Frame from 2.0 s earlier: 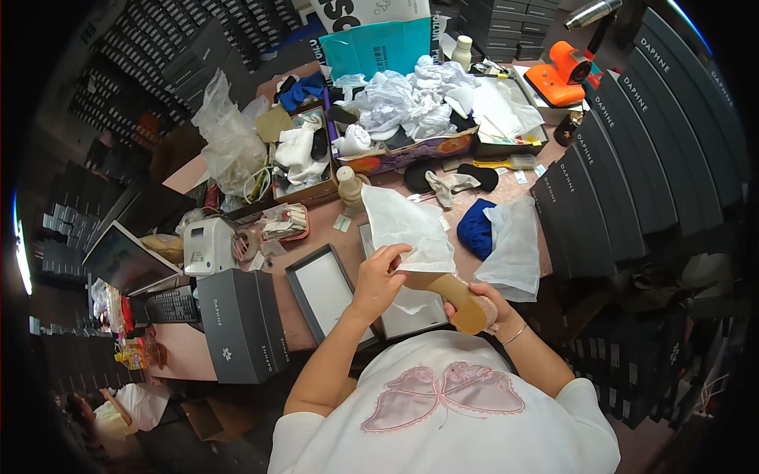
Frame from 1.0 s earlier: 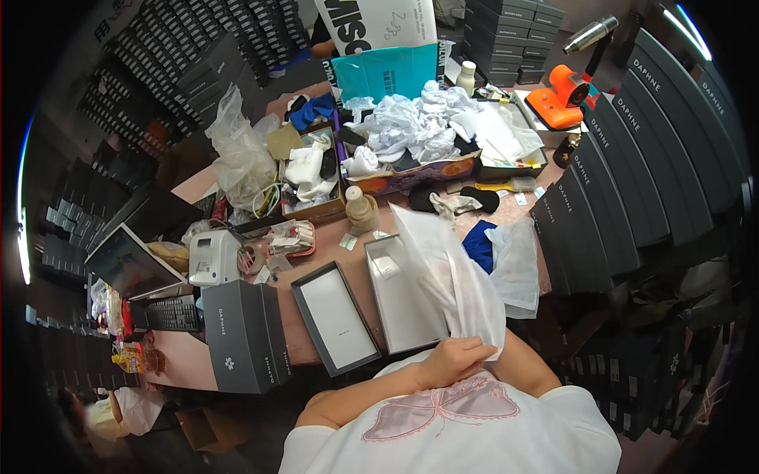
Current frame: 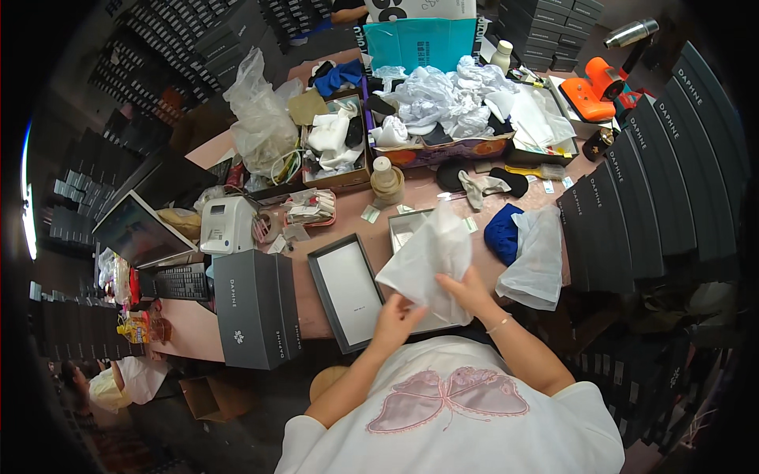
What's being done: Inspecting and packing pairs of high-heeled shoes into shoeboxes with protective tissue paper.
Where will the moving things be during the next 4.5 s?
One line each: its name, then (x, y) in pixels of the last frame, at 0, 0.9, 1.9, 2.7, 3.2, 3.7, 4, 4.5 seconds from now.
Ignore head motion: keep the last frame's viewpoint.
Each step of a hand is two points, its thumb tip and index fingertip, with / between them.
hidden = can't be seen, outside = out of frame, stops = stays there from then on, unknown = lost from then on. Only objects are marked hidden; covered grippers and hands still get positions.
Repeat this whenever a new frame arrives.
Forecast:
white protective shoe bag: (432, 261) (434, 293) (427, 285) (427, 285) hidden hidden hidden hidden
shoe wrapped in white bag: (535, 256) (541, 257) (539, 235) (471, 243) (425, 263) (422, 256) (429, 265) hidden
grey Daphne shoebox lid: (350, 293) (350, 293) (350, 293) (350, 293) (350, 293) (350, 293) (351, 289) (436, 258)
left hand: (423, 308)/(417, 291) (439, 259)/(449, 227) (460, 222)/(467, 231) (447, 234)/(441, 220) (412, 318)/(418, 298) (432, 300)/(435, 293) (390, 309)/(385, 305) (411, 311)/(422, 312)
right hand: (435, 282)/(440, 262) (566, 286)/(569, 266) (569, 235)/(562, 229) (475, 284)/(477, 261) (439, 273)/(435, 246) (436, 271)/(433, 257) (465, 277)/(466, 259) (465, 265)/(468, 248)

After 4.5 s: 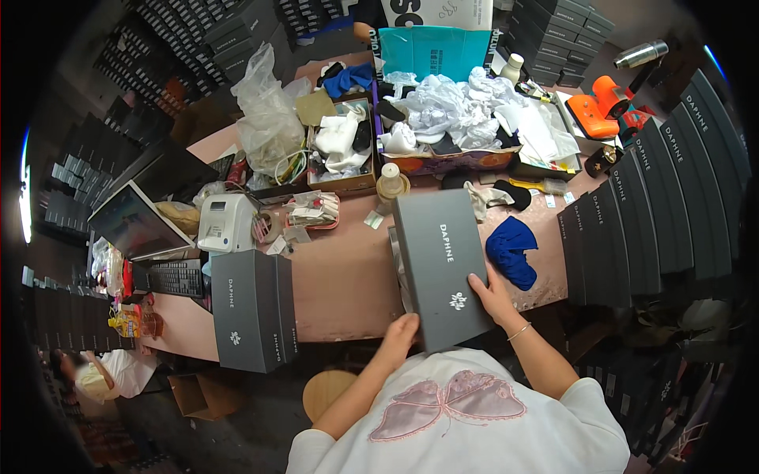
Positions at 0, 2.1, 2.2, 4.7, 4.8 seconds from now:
grey Daphne shoebox lid with green sticker inside: (240, 310) (313, 307) (330, 308) (350, 311) (350, 311)
left hand: (414, 319)/(424, 320) (294, 328)/(292, 315) (314, 328)/(312, 317) (425, 317)/(416, 283) (416, 316)/(415, 283)
right hand: (471, 276)/(472, 258) (422, 331)/(421, 317) (421, 326)/(420, 315) (457, 286)/(453, 267) (453, 284)/(448, 268)

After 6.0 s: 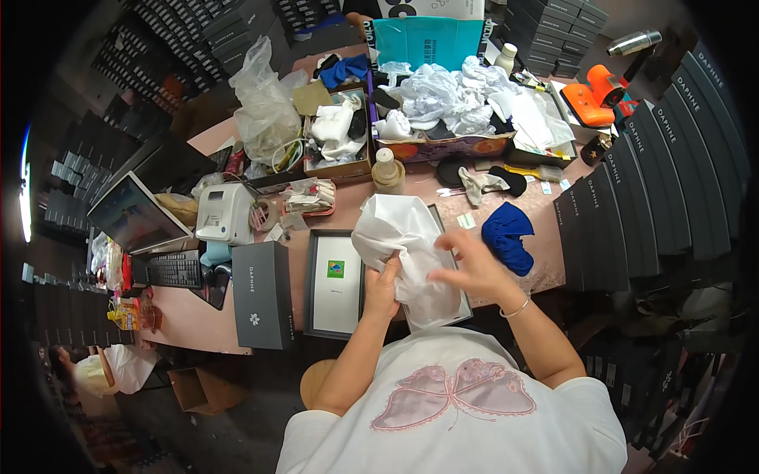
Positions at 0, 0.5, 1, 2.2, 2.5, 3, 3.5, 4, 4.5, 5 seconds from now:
white protective shoe bag: (406, 252) (411, 264) (369, 244) (383, 239) (301, 232) (409, 304) (405, 300) (353, 252) (304, 322) (321, 307)
rose-gold high-heeled sandal: hidden hidden (423, 284) (469, 276) (441, 245) (412, 260) (419, 270) (424, 276) (426, 261) (377, 265)
left hand: (396, 254)/(397, 241) (401, 268)/(402, 250) (377, 252)/(378, 240) (290, 235)/(291, 224) (338, 279)/(313, 262) (403, 263)/(408, 250) (394, 264)/(402, 259) (408, 285)/(410, 274) (337, 289)/(314, 278) (328, 292)/(326, 282)
right hand: (436, 260)/(439, 248) (441, 253)/(448, 249) (450, 246)/(449, 245) (480, 274)/(474, 264) (474, 272)/(464, 263) (466, 284)/(443, 289) (462, 291)/(443, 298) (482, 279)/(465, 247) (452, 302)/(446, 274) (410, 314)/(406, 280)

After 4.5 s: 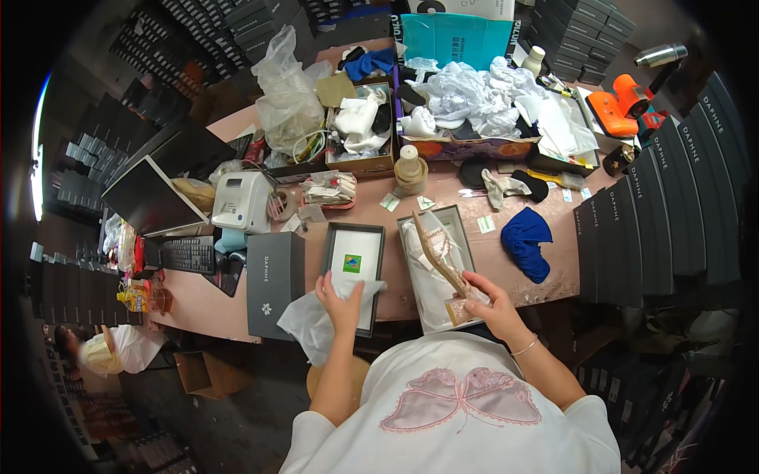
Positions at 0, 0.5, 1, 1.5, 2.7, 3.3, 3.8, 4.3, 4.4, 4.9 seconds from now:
white protective shoe bag: (318, 318) (338, 303) (356, 286) (356, 277) stops
rose-gold high-heeled sandal: (445, 263) (396, 265) (346, 264) (332, 266) stops
white protective shoe bag: (427, 273) (427, 273) (437, 267) (412, 278) (419, 292) (428, 291) (386, 224) (441, 242) stops
rose-gold high-heeled sandal: hidden hidden hidden hidden (473, 279) (507, 291) (541, 223) (432, 265) stops
left hand: (352, 284)/(330, 272) (342, 287)/(341, 277) (333, 260)/(321, 250) (420, 313)/(392, 285) (363, 270)/(381, 264) (376, 259)/(392, 265) (391, 267)/(402, 260) (420, 253)/(432, 244) (420, 257)/(432, 249) (421, 266)/(429, 250)
right hand: (467, 306)/(463, 277) (424, 315)/(423, 281) (436, 300)/(446, 282) (417, 292)/(412, 302) (483, 284)/(477, 268) (513, 293)/(506, 277) (568, 255)/(560, 249) (465, 303)/(475, 274) (453, 319)/(459, 283) (457, 315)/(465, 274)

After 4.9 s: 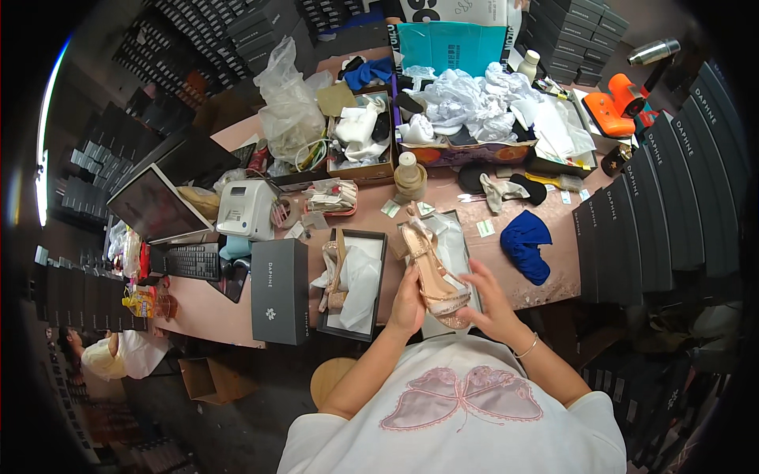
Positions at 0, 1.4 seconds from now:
left hand: (421, 269)/(429, 254) (360, 292)/(359, 285)
right hand: (456, 316)/(463, 276) (458, 312)/(453, 288)

